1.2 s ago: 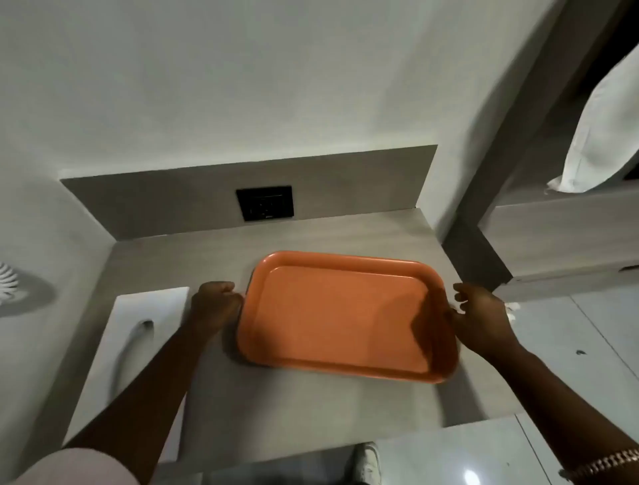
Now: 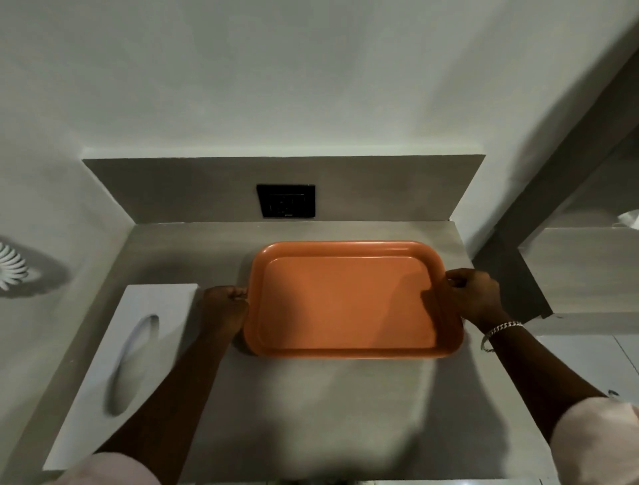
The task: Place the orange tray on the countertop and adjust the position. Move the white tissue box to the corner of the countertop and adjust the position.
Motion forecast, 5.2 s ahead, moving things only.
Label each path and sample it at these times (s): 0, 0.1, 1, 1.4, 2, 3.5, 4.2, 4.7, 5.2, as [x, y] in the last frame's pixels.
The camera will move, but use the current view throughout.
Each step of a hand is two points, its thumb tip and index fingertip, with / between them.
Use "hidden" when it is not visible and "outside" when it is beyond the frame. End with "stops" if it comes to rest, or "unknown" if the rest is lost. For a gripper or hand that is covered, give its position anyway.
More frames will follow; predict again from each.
orange plastic tray: [351, 299] [352, 298] [351, 294] [349, 281] [348, 264] [352, 258] stops
white tissue box: [131, 365] [131, 365] [131, 365] [131, 365] [131, 365] [134, 365] [98, 335] [83, 341] [81, 340]
left hand: [244, 305]/[249, 293] [242, 306]/[250, 294] [338, 398]/[323, 346] [334, 373]/[319, 325] [324, 346]/[313, 303] [182, 376]/[106, 346] [144, 346]/[66, 317] [132, 373]/[73, 344] [136, 420]/[85, 383]
right hand: [440, 284]/[438, 288] [440, 285]/[439, 287] [361, 390]/[383, 337] [357, 370]/[379, 320] [353, 344]/[373, 299] [207, 401]/[200, 344] [208, 399]/[203, 346] [197, 397]/[188, 343] [138, 392]/[116, 337]

